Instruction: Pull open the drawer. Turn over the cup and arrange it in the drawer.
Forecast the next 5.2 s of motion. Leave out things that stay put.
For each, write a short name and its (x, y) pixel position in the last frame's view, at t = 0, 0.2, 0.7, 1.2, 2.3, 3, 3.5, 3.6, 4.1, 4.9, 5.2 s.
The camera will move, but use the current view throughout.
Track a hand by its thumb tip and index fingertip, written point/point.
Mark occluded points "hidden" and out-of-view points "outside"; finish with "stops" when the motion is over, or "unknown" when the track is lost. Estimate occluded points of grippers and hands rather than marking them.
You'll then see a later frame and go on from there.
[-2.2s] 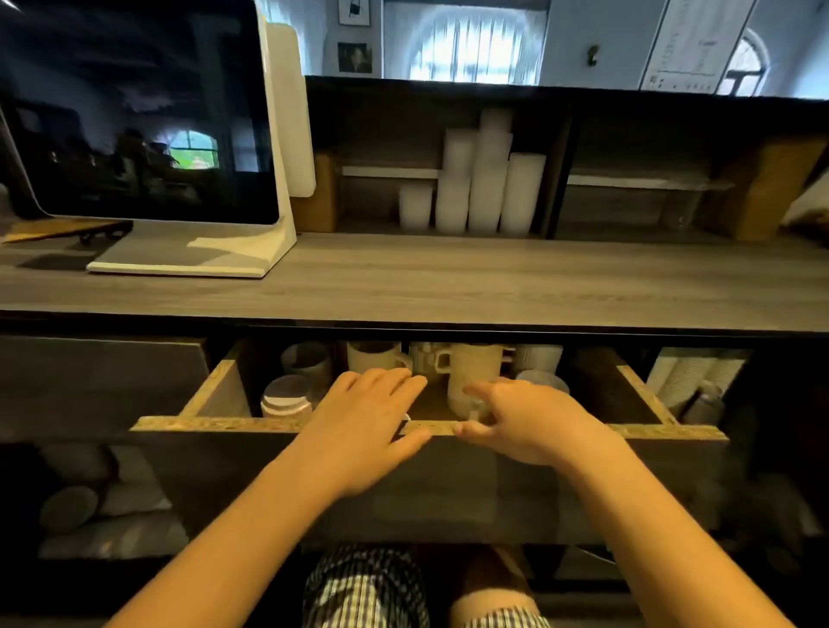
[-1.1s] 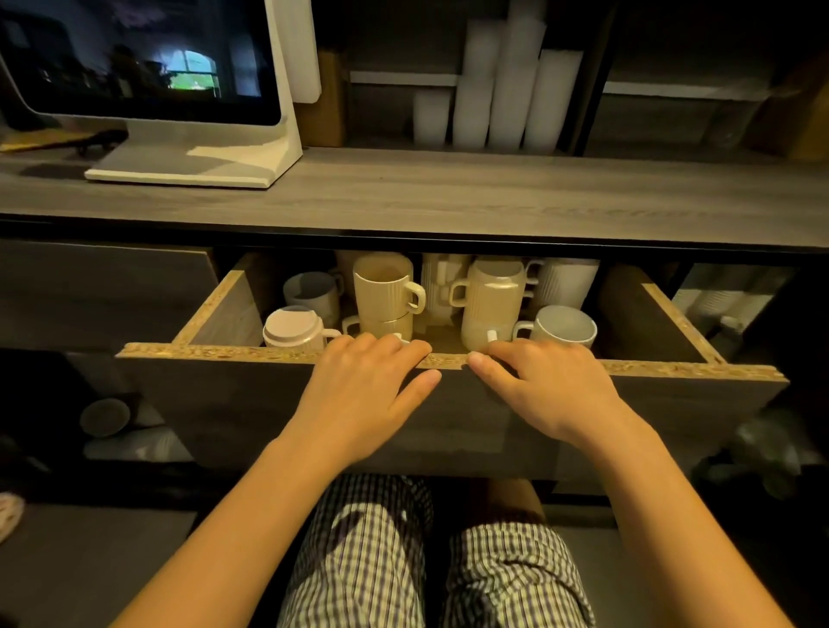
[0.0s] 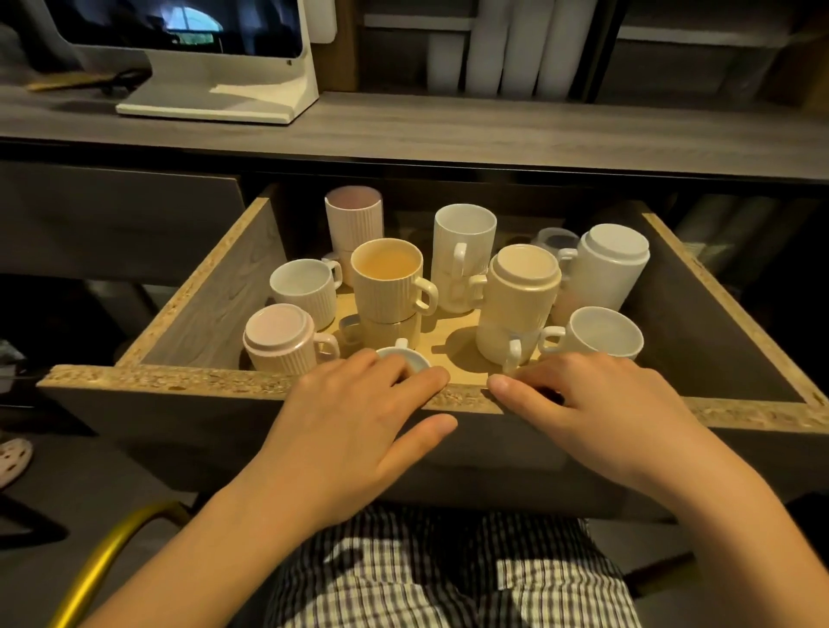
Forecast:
wooden drawer: (460, 382) (455, 377) (433, 379) stops
pink ribbed mug: (284, 342) (284, 342) (284, 342) (284, 342) (284, 342) (284, 342) (284, 342) (284, 342) (286, 340) (282, 175) (288, 160)
left hand: (453, 404)/(440, 386) (457, 395)/(461, 356) (373, 351)/(382, 325) (380, 374)/(386, 355) (398, 381)/(425, 335) (390, 382)/(416, 341) (366, 337)/(384, 314) (353, 318)/(368, 294) (287, 365)/(296, 314) (307, 237)/(271, 154) (318, 232)/(272, 139)
right hand: (484, 381)/(479, 386) (463, 367)/(481, 385) (424, 353)/(396, 320) (420, 404)/(374, 342) (433, 350)/(428, 358) (421, 405)/(401, 346) (414, 323)/(420, 310) (401, 289)/(406, 279) (297, 275)/(291, 254) (322, 163)/(307, 170) (315, 132)/(313, 158)

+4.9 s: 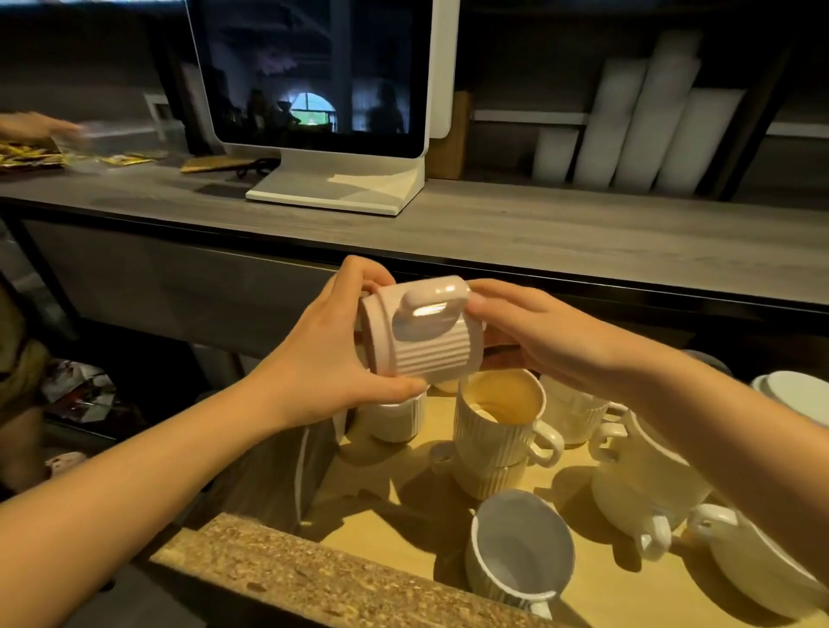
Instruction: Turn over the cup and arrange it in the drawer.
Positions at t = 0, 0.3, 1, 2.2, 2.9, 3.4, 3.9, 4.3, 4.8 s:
white ribbed mug: (519, 550) (519, 550) (519, 550) (519, 550) (519, 550) (519, 550) (534, 563) (507, 555) (458, 542)
pink ribbed mug: (422, 331) (435, 318) (374, 446) (353, 521) stops
yellow ribbed mug: (499, 417) (499, 417) (499, 417) (499, 417) (497, 415) (583, 421) (671, 541) (643, 569) (573, 567)
left hand: (429, 386)/(401, 284) (442, 379)/(405, 271) (348, 467)/(376, 380) (381, 447)/(398, 397) (480, 445)/(482, 371) (545, 467)/(563, 379) (574, 606)/(555, 514) (550, 590)/(555, 511) (505, 568)/(526, 504)
right hand: (457, 299)/(431, 295) (455, 268)/(445, 291) (333, 463)/(345, 398) (385, 422)/(375, 382) (499, 437)/(453, 355) (570, 462)/(560, 354) (640, 560)/(647, 450) (612, 580)/(605, 467) (544, 584)/(538, 483)

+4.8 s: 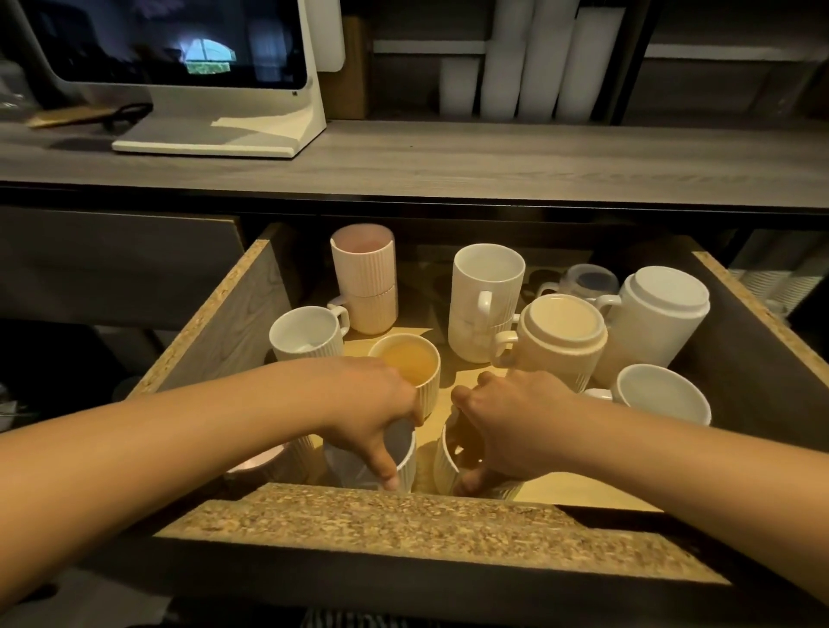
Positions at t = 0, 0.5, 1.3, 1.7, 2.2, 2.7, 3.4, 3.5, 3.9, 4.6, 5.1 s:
yellow ribbed mug: (558, 339) (558, 339) (561, 339) (584, 294) (567, 261) (563, 305) (597, 436) (592, 453) (588, 469) stops
white ribbed mug: (658, 399) (658, 399) (658, 399) (658, 399) (658, 399) (658, 399) (658, 399) (658, 399) (658, 399) (661, 417) (686, 420)
left hand: (414, 472)/(436, 416) (485, 366)/(496, 338) (536, 376)/(551, 293) (542, 345)/(545, 249) (541, 318)/(538, 224) (563, 343)/(545, 236) (524, 452)/(526, 411) (522, 452)/(525, 413) (531, 448)/(530, 415) (607, 424)/(604, 356) (590, 425)/(606, 354)
right hand: (449, 478)/(446, 396) (496, 341)/(500, 322) (518, 330)/(544, 307) (565, 298)/(567, 260) (613, 278)/(555, 235) (560, 327)/(536, 248) (593, 466)/(571, 371) (587, 473)/(564, 381) (582, 493)/(564, 407) (594, 394)/(612, 375) (644, 423)/(633, 371)

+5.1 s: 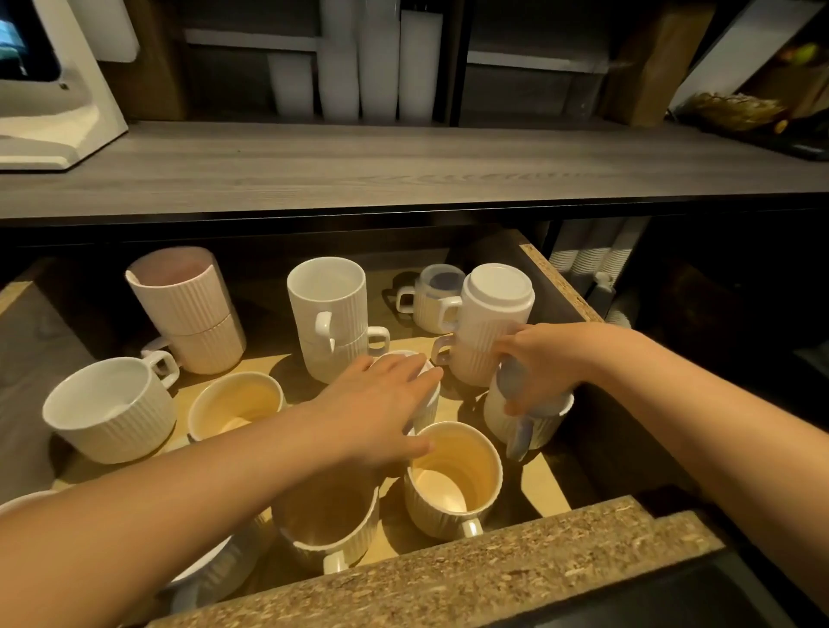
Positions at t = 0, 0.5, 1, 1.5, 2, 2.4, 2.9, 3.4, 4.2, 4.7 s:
white ribbed mug: (526, 408) (532, 421) (549, 465) (547, 458) stops
white ribbed mug: (328, 300) (328, 300) (328, 300) (328, 300) (327, 302) (329, 302) (313, 295) (307, 360) (304, 396) (303, 400)
yellow ribbed mug: (237, 409) (237, 409) (237, 409) (237, 409) (237, 409) (227, 425) (221, 425) (219, 427) (176, 412) (174, 410)
left hand: (444, 433)/(454, 356) (458, 490)/(490, 409) (457, 498)/(490, 415) (437, 374)/(451, 323) (315, 336)/(291, 265) (282, 371)/(268, 308) (279, 418)/(284, 348) (259, 444)/(283, 353) (259, 389)/(211, 366) (254, 409)/(237, 357)
right hand: (495, 416)/(486, 363) (516, 436)/(491, 380) (530, 483)/(496, 415) (458, 361)/(450, 329) (309, 302)/(330, 254) (296, 316)/(316, 261) (295, 318)/(303, 246) (284, 370)/(297, 306) (288, 417)/(289, 337) (288, 423)/(286, 345)

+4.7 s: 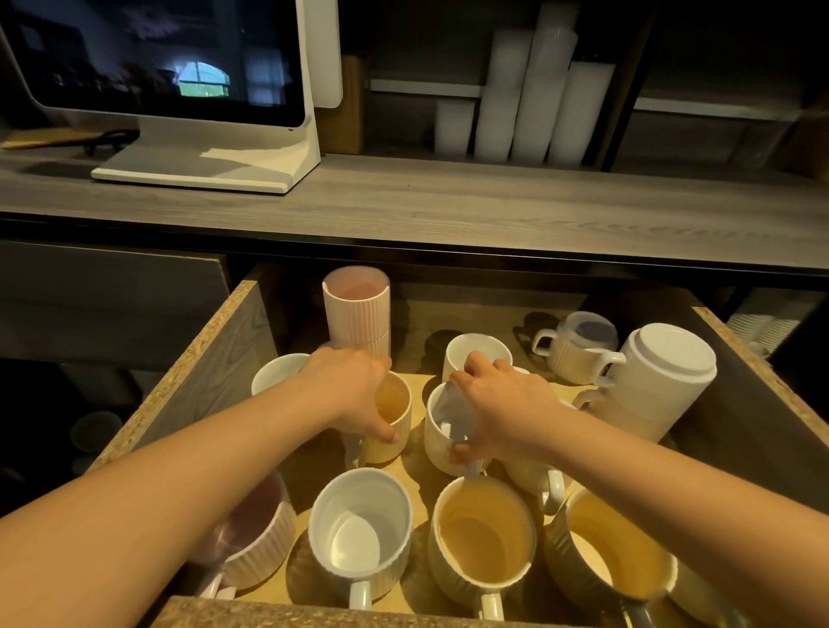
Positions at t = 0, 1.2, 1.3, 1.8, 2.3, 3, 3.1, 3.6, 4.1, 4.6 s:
white ribbed mug: (456, 427) (480, 428) (480, 428) (484, 429) (506, 431) (506, 431) (506, 431) (506, 431) (493, 430) (495, 431)
yellow ribbed mug: (380, 418) (452, 412) stops
white ribbed mug: (536, 471) (547, 448) (549, 448) (574, 396) (576, 326) (569, 324) (564, 333) (552, 367) (578, 408) (569, 435)
left hand: (405, 424)/(392, 372) (494, 438)/(495, 361) (494, 437)/(491, 359) (500, 432)/(493, 354) (543, 364)/(534, 283) (544, 378)/(530, 275) (542, 389)/(532, 286) (547, 415)/(546, 315) (507, 434)/(500, 365) (507, 433)/(500, 365)
right hand: (438, 446)/(439, 370) (516, 461)/(518, 417) (517, 461)/(522, 420) (540, 402)/(542, 338) (569, 346)/(558, 286) (573, 289)/(543, 296) (571, 291)/(545, 302) (534, 381)/(527, 308) (536, 412)/(547, 357) (531, 439)/(538, 391)

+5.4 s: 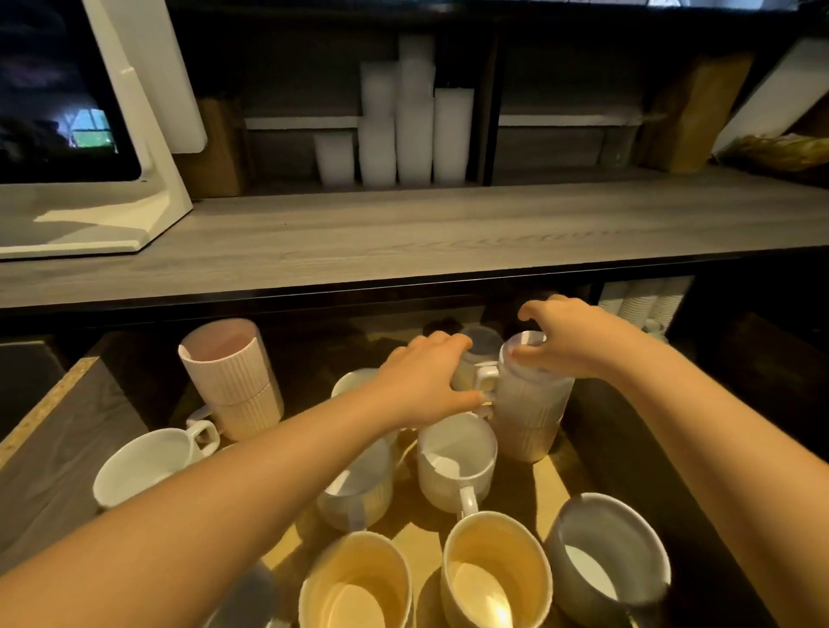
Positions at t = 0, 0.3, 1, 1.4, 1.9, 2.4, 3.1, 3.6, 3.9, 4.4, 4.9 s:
white ribbed mug: (534, 375) (536, 371) (470, 351) (451, 367) (455, 371) (546, 399) (528, 435) (525, 448) (527, 450) (495, 453) (495, 453)
left hand: (491, 392)/(478, 333) (519, 410)/(508, 353) (455, 397)/(436, 323) (447, 397)/(429, 315) (469, 387)/(447, 288) (516, 423)/(494, 339) (490, 472)/(487, 392) (491, 471)/(487, 389) (488, 472)/(485, 392) (353, 439)/(369, 372) (171, 489)/(191, 405)
right hand: (498, 346)/(513, 309) (496, 369)/(517, 322) (462, 341)/(461, 297) (467, 332)/(442, 335) (455, 401)/(434, 303) (529, 428)/(515, 348) (507, 446)/(531, 391) (513, 474)/(518, 392) (511, 472)/(521, 399) (390, 417)/(410, 378) (251, 449)/(276, 419)

